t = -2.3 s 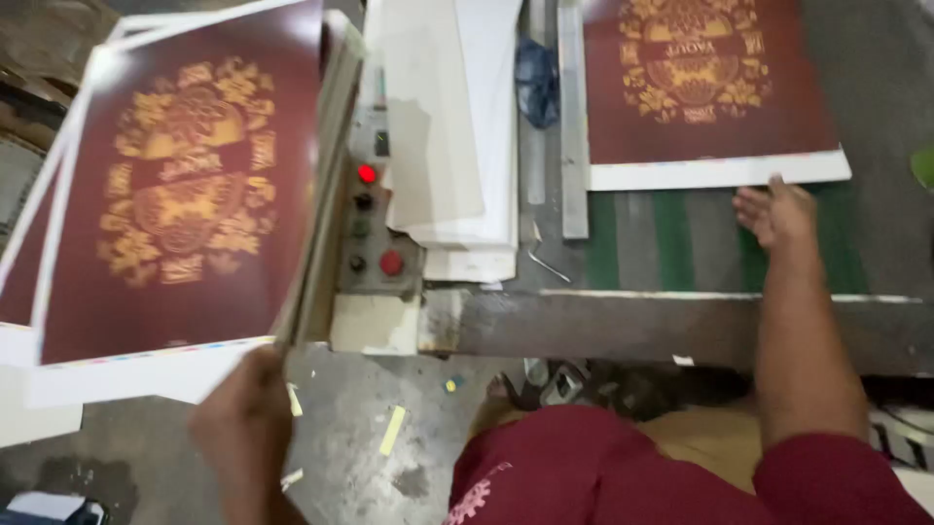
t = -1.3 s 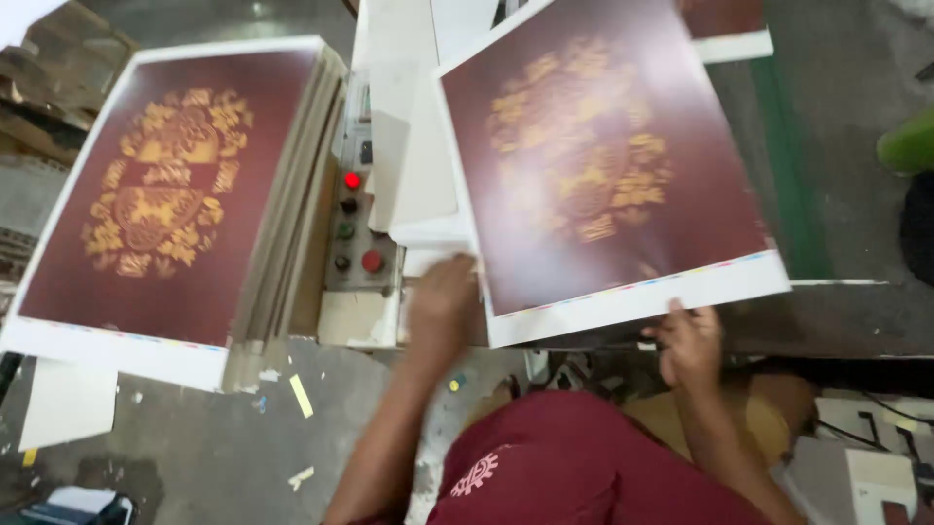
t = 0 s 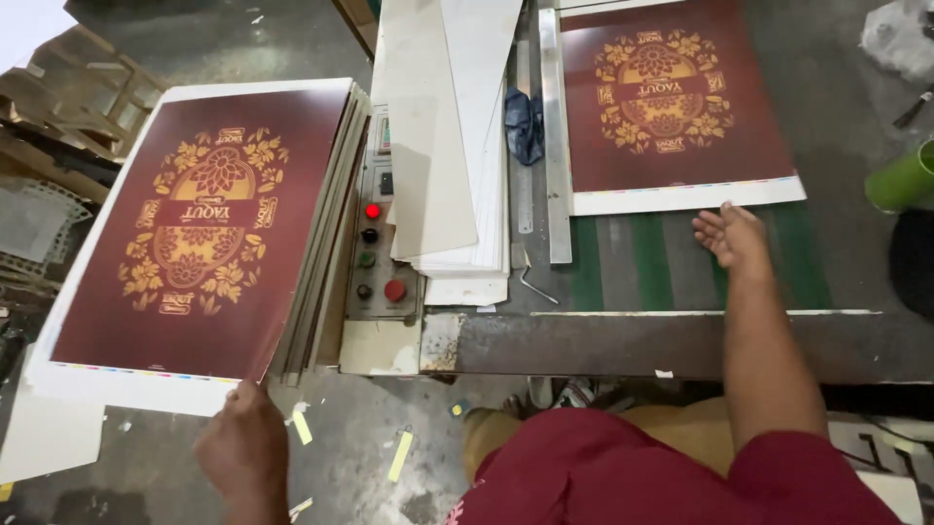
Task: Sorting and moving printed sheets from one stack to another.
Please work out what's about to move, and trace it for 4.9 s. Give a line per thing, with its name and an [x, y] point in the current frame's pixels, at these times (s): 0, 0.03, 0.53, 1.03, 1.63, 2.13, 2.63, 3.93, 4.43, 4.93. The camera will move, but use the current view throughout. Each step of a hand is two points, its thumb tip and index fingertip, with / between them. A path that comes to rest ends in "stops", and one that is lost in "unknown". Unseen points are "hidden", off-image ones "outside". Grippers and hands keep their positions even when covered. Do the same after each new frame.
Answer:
maroon and gold printed sheet: [201, 222] [201, 222] [324, 240] [672, 179] [736, 159] [806, 93] [806, 93] hidden hidden hidden
maroon and gold printed sheet: hidden hidden [230, 381] [230, 381] [342, 255] [310, 280] hidden [743, 172] [719, 99] [781, 61]
maroon and gold printed sheet: hidden hidden hidden hidden hidden hidden hidden [342, 247] [325, 234] [432, 216]
left hand: [249, 397]/[252, 409] [251, 396]/[249, 411] [494, 341]/[498, 344] [488, 304]/[485, 279] [390, 403]/[377, 377] [351, 448]/[336, 414] unknown
right hand: [724, 200]/[716, 204] [724, 204]/[718, 205] [596, 361]/[578, 325] [739, 302]/[741, 290] [787, 249]/[782, 241] [736, 242]/[738, 227] [598, 360]/[583, 313] [842, 291]/[846, 275] [794, 200]/[782, 199] [586, 369]/[572, 322]

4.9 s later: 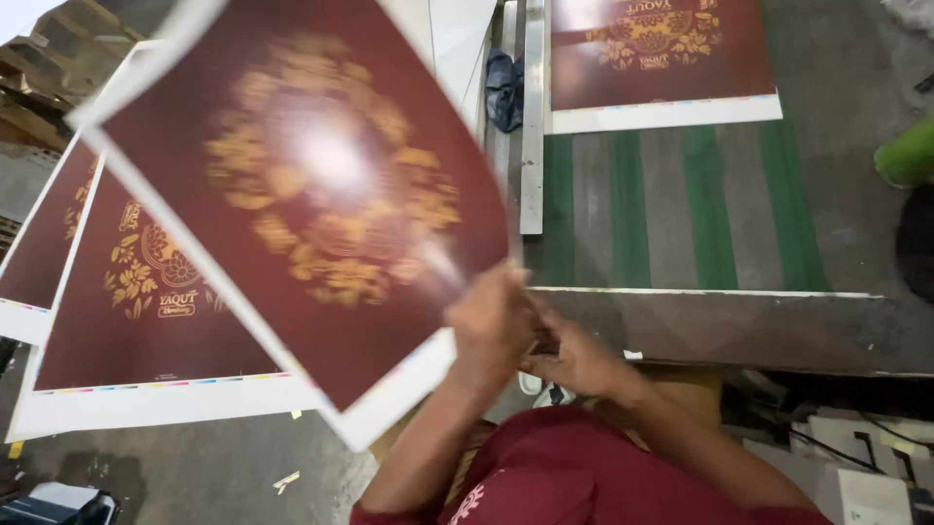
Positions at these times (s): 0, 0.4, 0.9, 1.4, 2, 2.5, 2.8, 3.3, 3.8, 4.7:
maroon and gold printed sheet: [324, 187] [544, 169] [720, 170] [683, 112] [706, 62] [706, 62] [706, 62] hidden hidden hidden
maroon and gold printed sheet: [153, 284] [153, 284] [216, 215] [215, 208] [208, 167] [468, 174] [639, 159] [733, 173] [683, 108] [626, 45]
maroon and gold printed sheet: hidden hidden hidden hidden [313, 201] [313, 201] [247, 198] [249, 203] [228, 225] [454, 195]
left hand: [515, 286]/[511, 272] [516, 345]/[503, 309] [303, 421]/[246, 366] [297, 352]/[290, 346] [278, 321]/[262, 320] [532, 363]/[516, 326] [401, 392]/[356, 317] [309, 358]/[309, 341] [306, 365]/[303, 349] [517, 352]/[497, 316]
right hand: [533, 353]/[525, 305] [662, 294]/[664, 283] [827, 312]/[830, 295] [757, 216]/[755, 211] [647, 276]/[642, 258] [623, 288]/[614, 282] [776, 300]/[782, 290] [851, 321]/[861, 304] [787, 204]/[779, 199] [646, 288]/[642, 273]

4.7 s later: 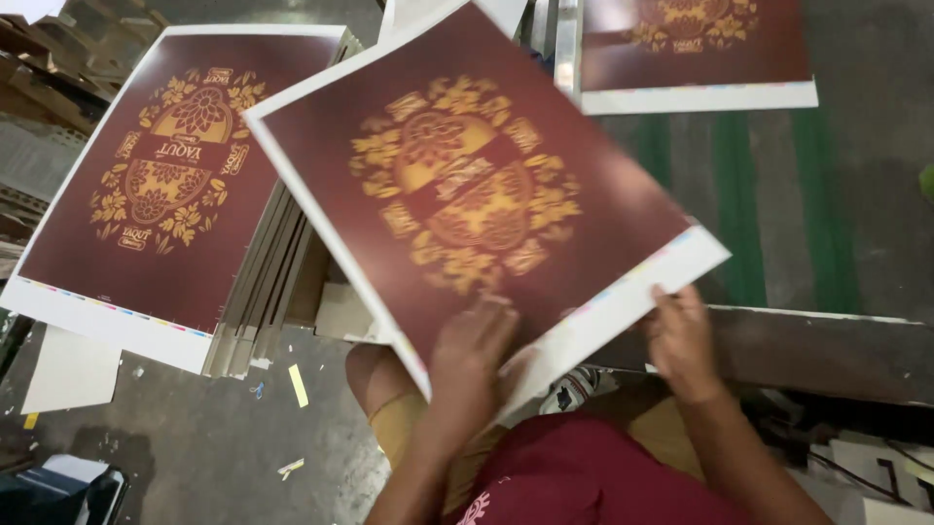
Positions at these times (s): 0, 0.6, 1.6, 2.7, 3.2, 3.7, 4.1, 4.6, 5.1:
maroon and gold printed sheet: [467, 190] [711, 193] [693, 69] hidden hidden hidden hidden hidden hidden
maroon and gold printed sheet: [172, 168] [172, 168] [176, 172] [652, 172] [699, 149] [684, 77] [684, 77] [684, 77] hidden
maroon and gold printed sheet: hidden hidden [288, 112] [288, 112] [171, 172] [158, 175] [311, 228] [503, 185] [687, 177]
left hand: [527, 347]/[508, 311] [227, 333]/[173, 331] [223, 324]/[227, 331] [231, 300]/[195, 297] [192, 351]/[173, 354] [155, 332]/[155, 355] [495, 282]/[482, 300] [414, 279]/[411, 267] [213, 348]/[165, 334]
right hand: [656, 288]/[652, 273] [865, 353]/[874, 333] [720, 230]/[730, 218] [782, 315]/[789, 300] [811, 284]/[821, 268] [765, 227]/[769, 219] [558, 333]/[547, 299] [669, 297]/[673, 285] [836, 329]/[849, 307]

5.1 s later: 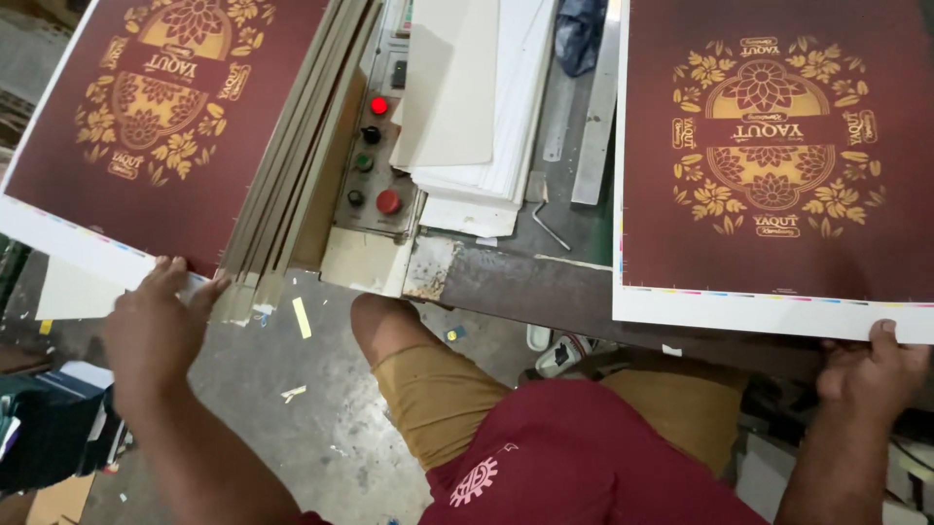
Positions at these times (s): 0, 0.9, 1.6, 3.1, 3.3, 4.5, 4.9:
maroon and gold printed sheet: [773, 146] [857, 4] [857, 4] hidden hidden hidden hidden
maroon and gold printed sheet: [168, 88] [186, 97] [470, 129] [787, 37] [795, 17] outside hidden
maroon and gold printed sheet: hidden [291, 71] [291, 71] [184, 75] [179, 72] [624, 117] [790, 143]
left hand: [226, 281]/[176, 261] [186, 263]/[185, 272] [622, 296]/[607, 258] [123, 271]/[121, 293] [115, 269]/[110, 292] [299, 215]/[273, 205] [231, 238]/[185, 222]
right hand: [875, 324]/[895, 304] [816, 205]/[826, 194] [595, 298]/[594, 283] [839, 157]/[839, 149] [827, 150]/[829, 137] [751, 278]/[752, 272] [880, 318]/[893, 303]

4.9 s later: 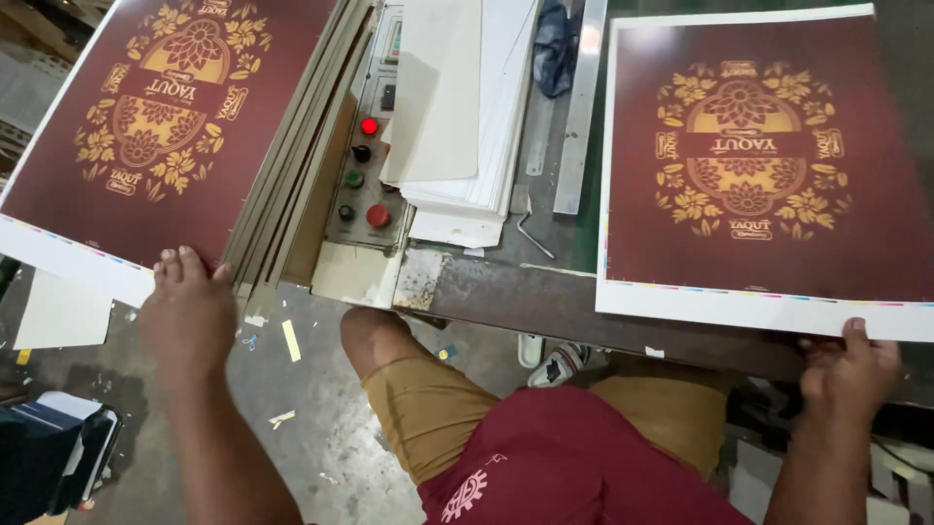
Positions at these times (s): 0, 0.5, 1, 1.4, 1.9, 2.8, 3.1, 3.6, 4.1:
maroon and gold printed sheet: [749, 156] [743, 128] outside outside outside hidden hidden hidden hidden
maroon and gold printed sheet: [166, 109] [166, 109] [171, 115] [146, 116] [417, 74] [763, 32] outside outside outside
maroon and gold printed sheet: hidden hidden hidden [165, 105] [165, 105] [165, 105] [173, 101] [124, 123] [411, 152]
left hand: [221, 265]/[175, 251] [217, 274]/[196, 291] [183, 287]/[182, 316] [137, 297]/[143, 323] [552, 202]/[549, 193] [219, 306]/[184, 307] [195, 317]/[179, 314] [137, 270]/[111, 297] [567, 267]/[557, 267]
right hand: [852, 318]/[863, 303] [817, 275]/[818, 265] [812, 101]/[807, 96] [775, 69]/[779, 66] [516, 288]/[521, 237] [802, 158]/[803, 150] [806, 103]/[795, 102] [690, 199]/[690, 179] [503, 326]/[499, 283]

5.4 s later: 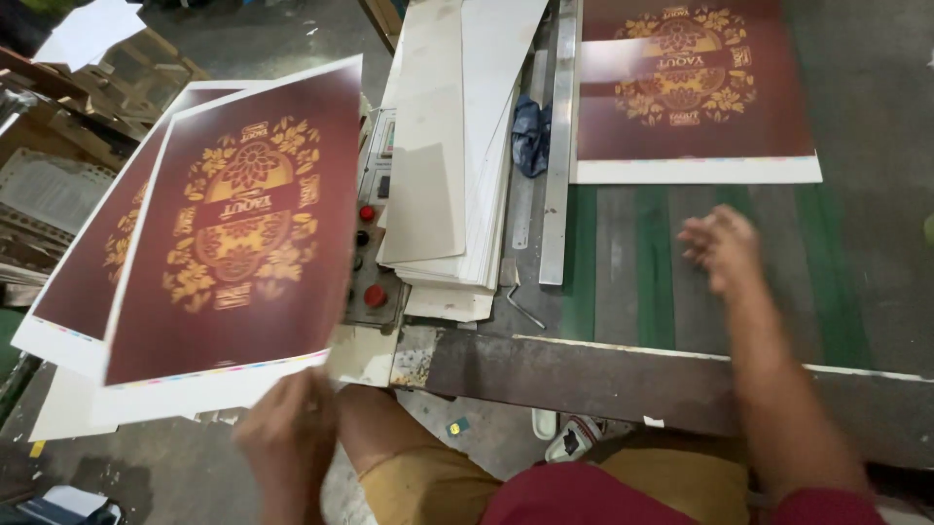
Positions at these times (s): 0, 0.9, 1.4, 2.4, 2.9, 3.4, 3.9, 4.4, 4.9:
maroon and gold printed sheet: [241, 222] [523, 194] [711, 177] [686, 88] [686, 88] hidden hidden hidden hidden
maroon and gold printed sheet: [91, 262] [91, 262] [91, 262] [184, 212] [319, 258] [590, 170] [721, 172] [693, 85] [675, 90]
left hand: [318, 372]/[315, 383] [354, 337]/[344, 321] [231, 375]/[179, 371] [179, 369]/[173, 396] [505, 341]/[487, 337] [282, 344]/[245, 328] [205, 377]/[158, 376] [193, 396]/[172, 388] [130, 350]/[122, 381]
right hand: [708, 218]/[713, 208] [683, 292]/[684, 276] [835, 306]/[851, 291] [661, 272]/[660, 256] [477, 359]/[478, 309] [732, 292]/[745, 269] [835, 292]/[857, 274] [768, 159]/[772, 152] [653, 259]/[652, 242]

